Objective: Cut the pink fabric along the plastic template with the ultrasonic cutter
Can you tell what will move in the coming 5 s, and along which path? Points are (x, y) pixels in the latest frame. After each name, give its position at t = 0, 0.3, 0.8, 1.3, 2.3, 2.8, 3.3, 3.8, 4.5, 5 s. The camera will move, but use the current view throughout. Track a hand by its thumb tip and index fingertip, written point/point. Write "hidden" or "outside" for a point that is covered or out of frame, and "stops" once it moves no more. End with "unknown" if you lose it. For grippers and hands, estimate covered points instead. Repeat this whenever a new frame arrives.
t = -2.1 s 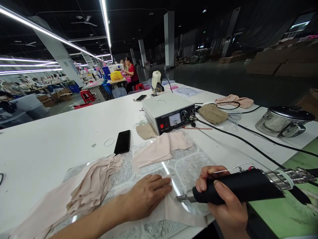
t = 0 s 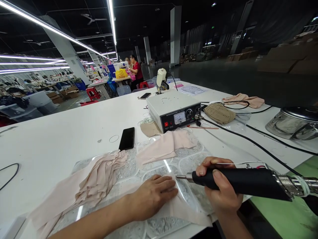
black handheld ultrasonic cutter: (246, 182) (235, 176) (234, 175) (242, 181) (248, 190) (245, 188) (250, 191) (260, 193) (257, 193) (254, 193)
left hand: (171, 197)/(179, 193) (170, 197)/(179, 193) (168, 198)/(179, 194) (170, 198)/(179, 194) (170, 197)/(179, 194) (170, 197)/(179, 194) (170, 198)/(180, 193) (173, 203)/(181, 195) (173, 208)/(180, 193) (172, 209)/(179, 195)
right hand: (214, 169)/(213, 165) (205, 165)/(205, 162) (203, 163)/(204, 161) (212, 169)/(211, 166) (217, 178)/(216, 174) (214, 177)/(213, 173) (218, 177)/(218, 175) (234, 182)/(229, 180) (232, 182)/(229, 178) (230, 183)/(224, 178)

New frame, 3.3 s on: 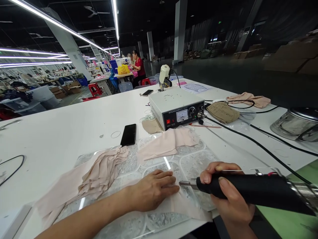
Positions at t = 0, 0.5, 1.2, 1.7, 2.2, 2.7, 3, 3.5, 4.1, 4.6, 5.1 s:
black handheld ultrasonic cutter: (253, 190) (263, 192) (260, 192) (257, 192) (258, 191) (261, 194) (261, 195) (259, 195) (256, 194) (281, 220) (301, 237)
sheer pink fabric piece: (173, 202) (175, 201) (175, 200) (175, 200) (176, 200) (175, 200) (176, 201) (177, 201) (177, 202) (167, 195) (161, 192)
left hand: (170, 193)/(180, 189) (174, 198)/(181, 191) (173, 203)/(181, 189) (172, 204)/(180, 191) (173, 204)/(182, 192) (174, 206)/(182, 192) (175, 205)/(182, 193) (175, 206)/(183, 194) (175, 207)/(183, 194) (175, 210)/(184, 196) (179, 217)/(187, 203)
right hand: (221, 175)/(220, 173) (236, 180)/(231, 178) (235, 180)/(231, 177) (232, 181)/(226, 176) (234, 181)/(228, 178) (236, 184)/(236, 181) (238, 186)/(235, 180) (239, 181)/(235, 177) (228, 182)/(227, 179) (266, 203)/(257, 197) (277, 217)/(267, 207)

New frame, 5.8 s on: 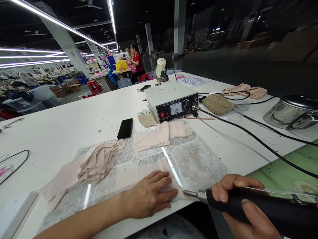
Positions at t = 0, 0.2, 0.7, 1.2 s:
black handheld ultrasonic cutter: (262, 206) (261, 205) (256, 202) (247, 198)
right hand: (246, 195)/(240, 188) (249, 194)/(242, 188) (237, 190)/(234, 185) (229, 187)/(229, 185)

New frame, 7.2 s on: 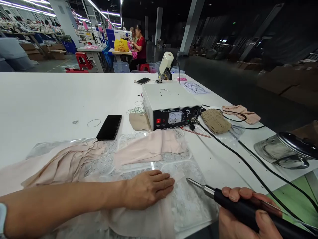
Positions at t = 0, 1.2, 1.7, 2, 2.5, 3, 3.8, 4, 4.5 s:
black handheld ultrasonic cutter: (247, 211) (240, 204) (238, 200) (235, 197) (231, 197) (227, 197) (234, 204) (233, 204) (250, 208)
sheer pink fabric piece: (152, 211) (152, 209) (151, 209) (151, 209) (150, 210) (150, 212) (150, 213) (150, 213) (148, 222)
left hand: (165, 194)/(175, 192) (166, 195)/(174, 190) (166, 195)/(174, 190) (166, 194)/(174, 190) (165, 196)/(173, 190) (166, 196)/(173, 190) (164, 196)/(173, 192) (165, 196)/(173, 191) (167, 210)/(171, 201)
right hand: (256, 213)/(259, 203) (248, 202)/(248, 195) (239, 196)/(245, 193) (235, 191)/(241, 189) (232, 189)/(236, 188) (224, 188)/(229, 187) (231, 194)/(235, 193) (229, 194)/(234, 194) (235, 195)/(238, 190)

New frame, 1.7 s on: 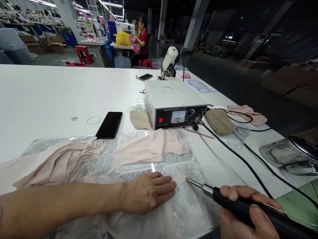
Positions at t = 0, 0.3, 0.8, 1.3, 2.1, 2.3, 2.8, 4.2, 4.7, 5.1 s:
black handheld ultrasonic cutter: (246, 210) (243, 206) (239, 207) (236, 206) (243, 216) (243, 215) (262, 221) outside outside outside
sheer pink fabric piece: (152, 213) (151, 213) (150, 214) (150, 215) (150, 217) (150, 217) (148, 227) (149, 193) (131, 194) (131, 190)
left hand: (167, 199)/(176, 193) (167, 198)/(175, 193) (167, 200)/(174, 193) (167, 199)/(174, 193) (165, 199)/(174, 195) (166, 199)/(174, 194) (168, 215)/(172, 205) (164, 202)/(168, 197) (169, 215)/(175, 200) (167, 215)/(176, 198)
right hand: (248, 205)/(255, 203) (243, 200)/(250, 197) (241, 198)/(245, 197) (231, 196)/(237, 196) (240, 204)/(245, 203) (238, 204)/(243, 204) (244, 205)/(248, 200) (255, 220)/(255, 216) (256, 232)/(260, 227) (261, 235)/(263, 230)

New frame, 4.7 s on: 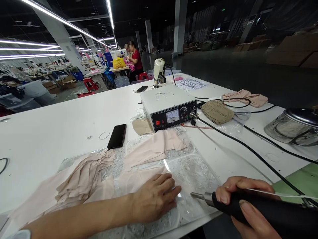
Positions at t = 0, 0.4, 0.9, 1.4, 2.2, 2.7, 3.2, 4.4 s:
black handheld ultrasonic cutter: (263, 212) (274, 217) (267, 216) (255, 205) (239, 191) (228, 185) (222, 181) (213, 170)
left hand: (177, 203)/(181, 190) (176, 204)/(181, 188) (175, 203)/(181, 189) (178, 211)/(183, 191) (181, 212)/(183, 191) (182, 213)/(183, 192) stops
right hand: (238, 195)/(242, 191) (241, 196)/(244, 192) (241, 203)/(244, 196) unknown

